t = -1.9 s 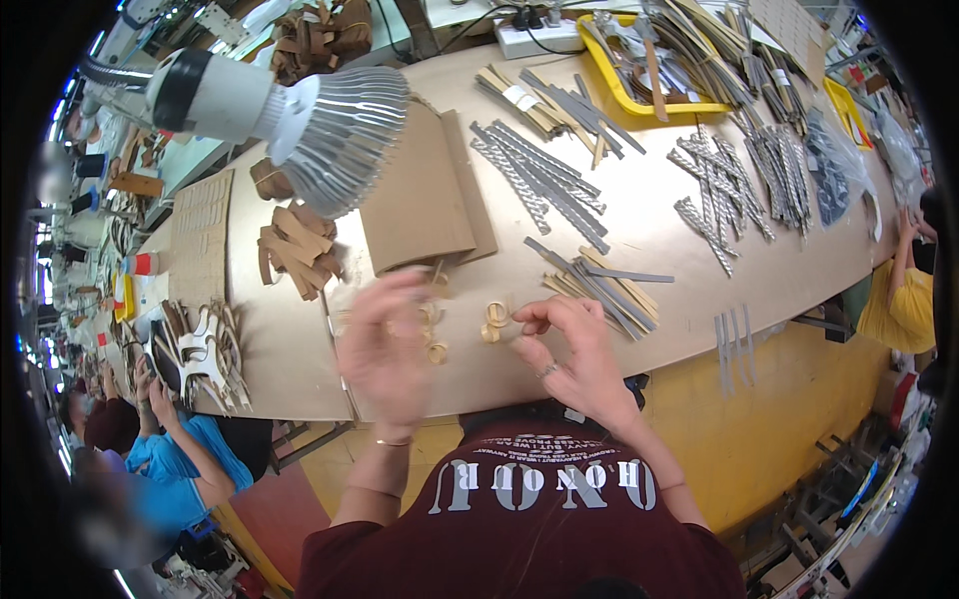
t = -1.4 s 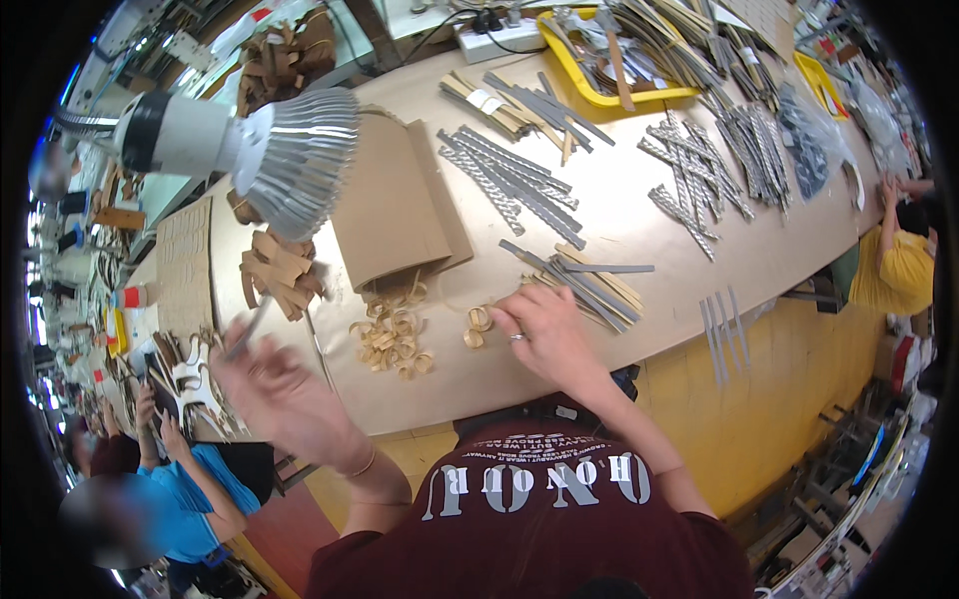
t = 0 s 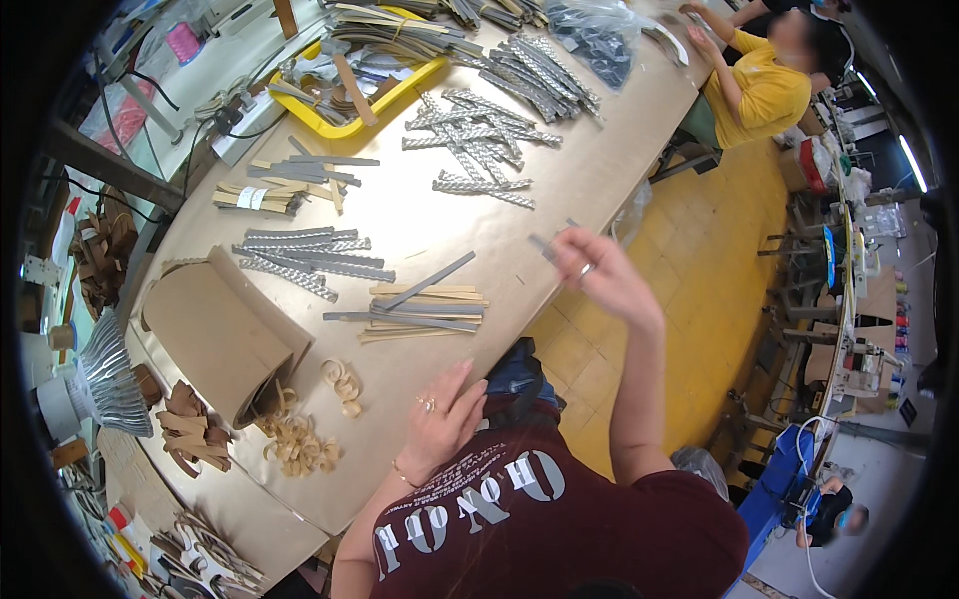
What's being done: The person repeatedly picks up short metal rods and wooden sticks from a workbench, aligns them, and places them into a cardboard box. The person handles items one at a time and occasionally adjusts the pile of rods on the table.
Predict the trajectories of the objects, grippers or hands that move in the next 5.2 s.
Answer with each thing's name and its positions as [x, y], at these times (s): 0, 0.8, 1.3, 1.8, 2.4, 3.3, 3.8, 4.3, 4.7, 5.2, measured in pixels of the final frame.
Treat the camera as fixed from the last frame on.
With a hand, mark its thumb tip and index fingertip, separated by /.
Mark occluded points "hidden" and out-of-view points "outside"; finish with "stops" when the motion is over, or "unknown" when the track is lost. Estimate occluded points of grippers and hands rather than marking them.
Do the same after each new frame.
gray adhesive strip: [548, 252] [624, 219] [608, 235] stops
curled tan backing paper: [342, 385] [342, 385] [315, 383] [305, 383] stops
gray strip with tan backing: [432, 280] [432, 280] [418, 284] [419, 265] [435, 263] stops
gray adhesive strip: hidden hidden hidden hidden [420, 289] [399, 319] [390, 335] [396, 341] [400, 339] [404, 335]
left hand: [477, 401]/[480, 385] [474, 398]/[474, 382] [394, 383]/[371, 362] [417, 367]/[410, 349] [418, 369]/[413, 355] [380, 323]/[373, 295] [379, 349]/[363, 341] [397, 360]/[386, 345] [395, 362]/[386, 345] [396, 355]/[388, 338]
right hand: [557, 252]/[554, 259] [575, 210]/[593, 196] [435, 283]/[435, 274] [433, 272]/[433, 261] [431, 291]/[436, 286] [419, 325]/[418, 310] [412, 337]/[416, 324] [409, 359]/[406, 356] [411, 356]/[409, 353] [413, 353]/[410, 346]

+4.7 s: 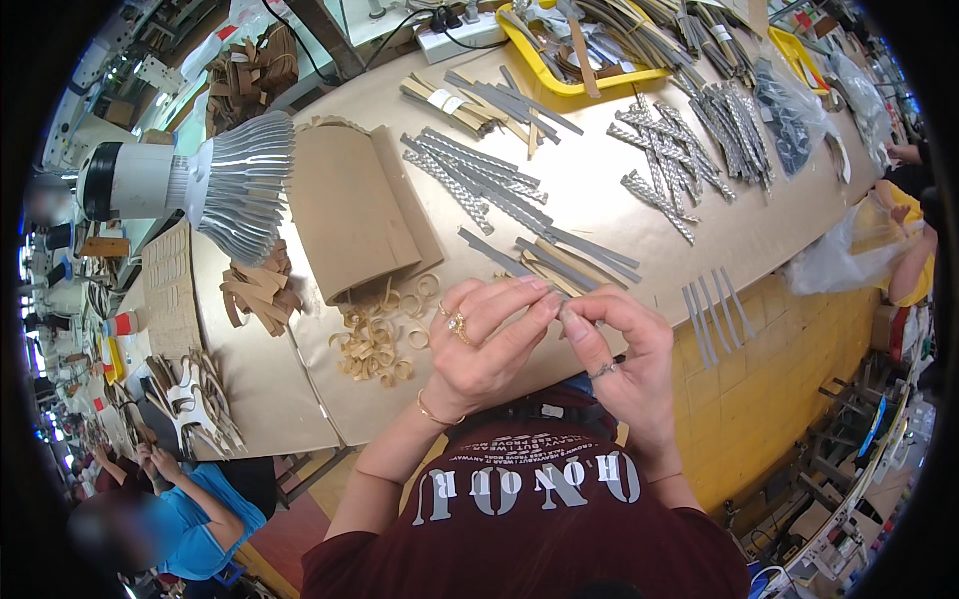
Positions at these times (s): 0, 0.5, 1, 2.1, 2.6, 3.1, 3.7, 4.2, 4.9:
gray adhesive strip: [563, 299] [567, 297] [554, 303] [538, 308] [589, 330] [589, 327] [740, 287] [758, 285] [748, 297]
curled tan backing paper: hidden [565, 290] [557, 300] [423, 337] stops
left hand: [540, 317]/[552, 298] [542, 311]/[556, 292] [538, 313]/[544, 289] [551, 386]/[558, 378] [565, 394]/[574, 391] [570, 395]/[587, 385] [548, 375]/[562, 350] [559, 374]/[572, 350] [561, 375]/[573, 356]
right hand: [568, 319]/[566, 315] [569, 317]/[569, 310] [558, 317]/[559, 309] [551, 302]/[537, 286] [589, 305]/[566, 318] [573, 325]/[565, 319] [734, 272]/[739, 290] [728, 254]/[746, 264] [594, 250]/[597, 251]

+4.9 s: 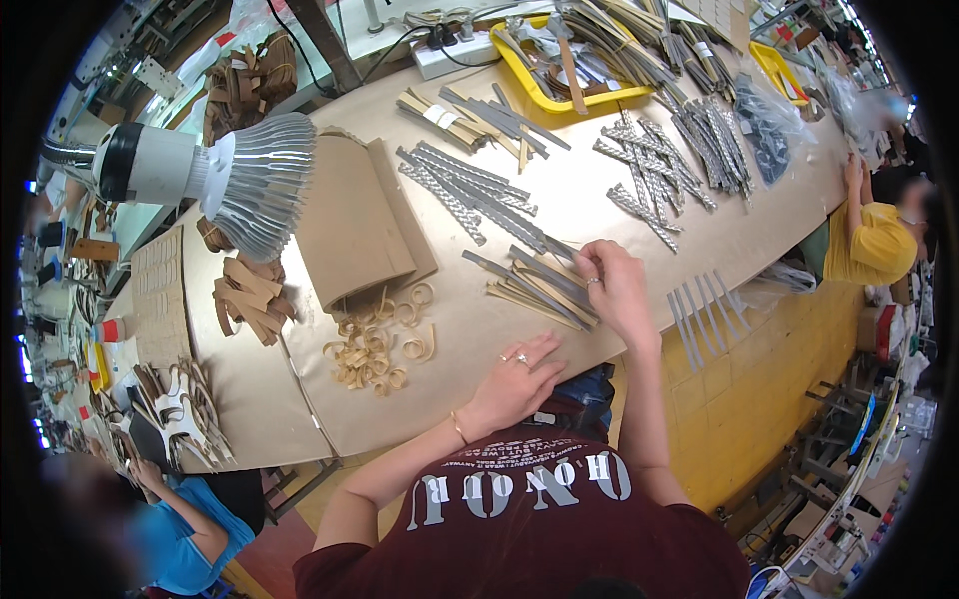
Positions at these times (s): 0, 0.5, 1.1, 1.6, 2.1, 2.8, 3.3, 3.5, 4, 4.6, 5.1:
gray strip with tan backing: [566, 250] [538, 286] [580, 249] [587, 258] stops
gray strip with tan backing: hidden hidden hidden hidden [531, 301] [523, 285] [523, 271] [533, 264] [545, 276] [556, 283] [560, 289]
left hand: [551, 382]/[563, 363] [520, 297]/[522, 276] [487, 292]/[489, 277] [487, 315]/[489, 301] [502, 319]/[504, 295] [498, 294]/[494, 271] [514, 301]/[516, 283] [522, 311]/[535, 293] [531, 317]/[542, 291] [537, 324]/[548, 288] [536, 324]/[551, 285]
right hand: [582, 260]/[585, 261] [559, 302]/[560, 304] [599, 264]/[608, 256] [543, 296]/[555, 277] [558, 286]/[559, 275] [550, 283]/[549, 277] [560, 304]/[565, 297] [554, 327]/[554, 315] [559, 316]/[561, 307] [559, 306]/[563, 302] [561, 305]/[564, 301]

